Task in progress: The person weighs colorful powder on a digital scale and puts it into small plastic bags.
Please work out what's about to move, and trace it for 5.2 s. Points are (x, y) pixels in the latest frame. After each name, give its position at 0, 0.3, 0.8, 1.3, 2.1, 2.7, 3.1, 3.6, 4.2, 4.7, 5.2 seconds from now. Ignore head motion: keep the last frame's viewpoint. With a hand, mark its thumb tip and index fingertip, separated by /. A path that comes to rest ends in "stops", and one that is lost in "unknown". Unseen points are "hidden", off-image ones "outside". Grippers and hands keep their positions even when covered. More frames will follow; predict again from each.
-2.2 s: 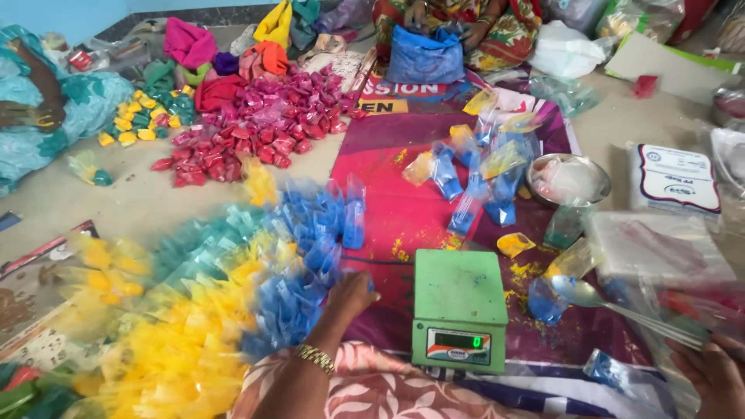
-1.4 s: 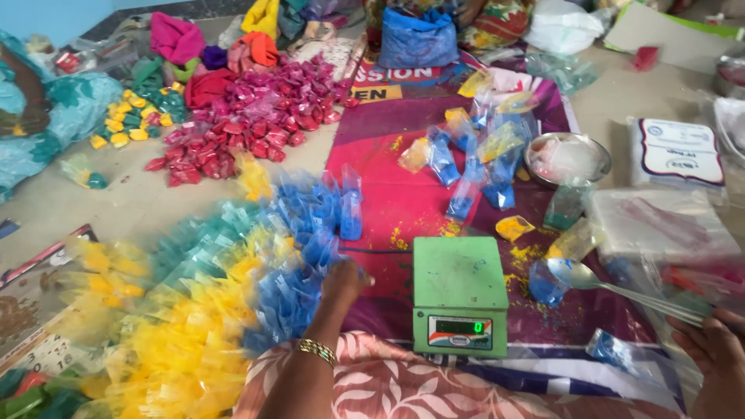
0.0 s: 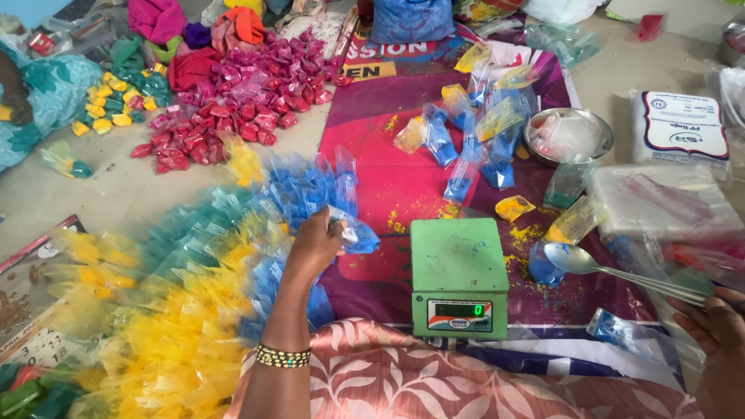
steel spoon: (615, 272) (605, 269) (618, 270) (635, 274) (638, 267) (623, 257) (590, 224) (573, 250) (571, 250) (593, 254) (620, 258)
small bag of blue powder: (355, 234) (362, 251) (376, 245) (470, 250) (446, 250) stops
left hand: (343, 221)/(338, 223) (364, 250)/(355, 243) (372, 232)/(369, 232) (472, 238)/(463, 231) (387, 272)/(388, 267) (481, 326)/(481, 313) (532, 315)/(529, 302) (522, 282)/(518, 262) (526, 282)/(515, 259) (528, 285)/(515, 259) (476, 337)/(483, 318)
right hand: (716, 307)/(714, 303) (714, 304)/(711, 297) (718, 299)/(713, 294) (737, 307)/(732, 296) (731, 307)/(738, 298) (693, 278)/(701, 270) (586, 249)/(582, 234) (596, 241)/(590, 232) (601, 244)/(593, 234) (644, 258)/(641, 249) (691, 276)/(689, 270)

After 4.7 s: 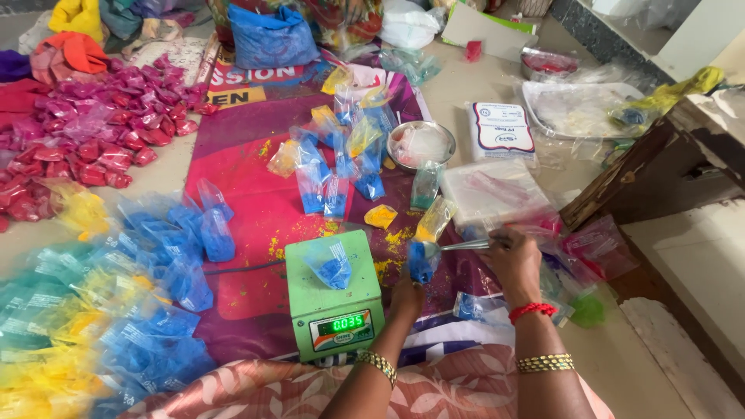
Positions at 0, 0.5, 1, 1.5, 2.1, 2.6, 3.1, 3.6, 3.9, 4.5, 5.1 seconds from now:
steel spoon: (456, 246) (476, 245) (399, 240) (370, 229) (368, 229) (342, 251) (389, 235) (460, 235) (459, 238) (459, 240) (466, 243)
small bag of blue powder: (332, 268) (332, 268) (332, 268) (334, 265) (336, 265) (341, 266) (348, 258) (348, 258) (348, 258) (349, 256) (232, 243)
left hand: (417, 284)/(404, 262) (372, 346)/(377, 325) (319, 291)/(297, 265) (332, 292)/(309, 258) (330, 292)/(307, 258) (318, 293)/(305, 256) (316, 292)/(307, 257) (306, 295)/(290, 264) (300, 294)/(288, 268) (336, 257)/(329, 248) (241, 273)/(234, 264)
right hand: (491, 242)/(489, 235) (524, 250)/(522, 245) (458, 250)/(453, 244) (426, 229)/(421, 221) (420, 220)/(414, 213) (387, 241)/(383, 234) (448, 247)/(444, 239) (517, 262)/(516, 254) (516, 262)/(515, 254) (514, 258)/(514, 254) (524, 261)/(523, 255)

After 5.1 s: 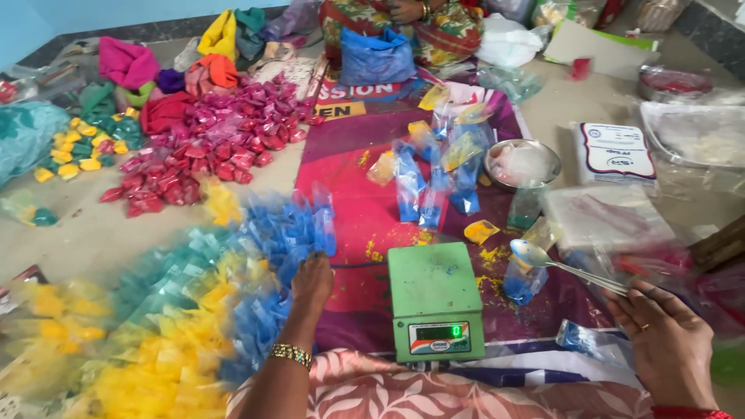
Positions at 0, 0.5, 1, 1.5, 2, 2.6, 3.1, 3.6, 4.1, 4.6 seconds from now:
steel spoon: (566, 268) (562, 260) (554, 271) (549, 262) (550, 272) (554, 272) (556, 271) (557, 270) (570, 272) (573, 269)
small bag of blue powder: (409, 193) (402, 191) (402, 179) (353, 193) (345, 294) (336, 274) (340, 271) (372, 262) (430, 266) (410, 256)
left hand: (331, 270)/(325, 261) (398, 186)/(398, 172) (407, 185)/(401, 170) (352, 185)/(349, 180) (345, 278)/(339, 280) (359, 289)/(347, 289) (338, 274)/(335, 277) (370, 251)/(367, 250) (435, 262)/(428, 251) (341, 317)/(340, 308)
right hand: (638, 295)/(636, 288) (634, 294)/(630, 283) (631, 303)/(628, 294) (623, 288)/(619, 284) (623, 295)/(621, 287) (625, 293)/(620, 287) (628, 291)/(624, 286) (629, 293)/(627, 284) (639, 297)/(637, 289) (644, 301)/(644, 293)

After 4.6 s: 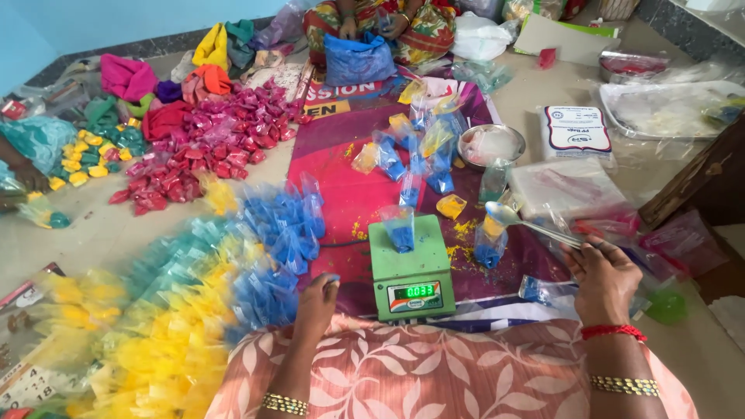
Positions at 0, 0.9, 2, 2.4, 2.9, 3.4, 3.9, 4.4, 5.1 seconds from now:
steel spoon: (531, 226) (552, 236) (552, 218) (554, 213) (565, 210) (560, 220) (561, 221) (546, 239) (504, 278)
clear bag with a little blue powder: (545, 291) (545, 291) (545, 291) (533, 288) (495, 253) (366, 198) (364, 199) (363, 198) (354, 196)
left hand: (336, 282)/(336, 276) (331, 288)/(329, 285) (483, 285)/(478, 273) (509, 281)/(500, 279) (463, 264)/(463, 267) (334, 209)/(334, 213) (331, 200)/(329, 203) (328, 198)/(323, 196) (325, 197)/(323, 196)
right hand: (587, 246)/(587, 239) (607, 257)/(606, 251) (613, 255)/(617, 248) (612, 245)/(613, 238) (619, 245)/(621, 237) (618, 252)/(620, 245) (621, 253)/(624, 246) (611, 260)/(608, 252) (537, 252)/(539, 249)

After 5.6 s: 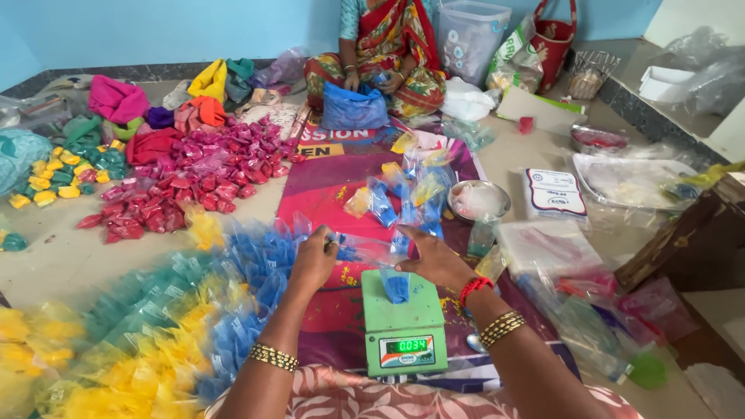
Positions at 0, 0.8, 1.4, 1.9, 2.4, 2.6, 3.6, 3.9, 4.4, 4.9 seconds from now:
clear bag with a little blue powder: (365, 248) (369, 244) (374, 243) (380, 243) (384, 242) (385, 242) (387, 239) (391, 237) (397, 235) (403, 228)
left hand: (336, 242)/(332, 240) (345, 230)/(341, 225) (352, 226)/(351, 222) (365, 226)/(364, 222) (369, 221)/(366, 218) (372, 223)/(368, 221) (376, 219)/(372, 215) (379, 225)/(372, 225) (384, 226)/(378, 225) (378, 225)/(372, 216)
right hand: (397, 267)/(398, 224) (399, 261)/(394, 240) (396, 262)/(394, 241) (401, 259)/(398, 247) (402, 260)/(399, 253) (405, 260)/(401, 250) (407, 259)/(402, 251) (411, 258)/(406, 246) (408, 258)/(408, 244) (414, 253)/(413, 239)

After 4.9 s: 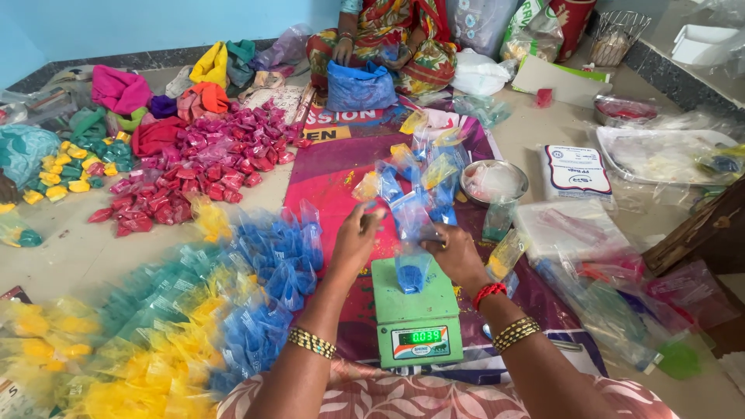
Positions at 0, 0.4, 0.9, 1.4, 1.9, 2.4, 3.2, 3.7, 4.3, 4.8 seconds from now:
clear bag with a little blue powder: (411, 219) (408, 220) (409, 219) (411, 218) (408, 221) (405, 229) (407, 225) (567, 288) (501, 280) (496, 295)
left hand: (385, 216)/(378, 206) (396, 246)/(394, 234) (405, 253)/(394, 230) (411, 256)/(395, 228) (382, 262)/(375, 236) (368, 299)/(361, 279) (367, 306)/(361, 288) (361, 311)/(360, 293) (359, 311)/(359, 300) (370, 314)/(373, 307)
right hand: (423, 244)/(422, 229) (424, 246)/(423, 233) (425, 246)/(422, 235) (427, 244)/(425, 234) (429, 244)/(429, 233) (421, 254)/(425, 240) (419, 247)/(420, 237) (592, 304)/(597, 293) (512, 288)/(509, 278) (505, 293)/(500, 288)

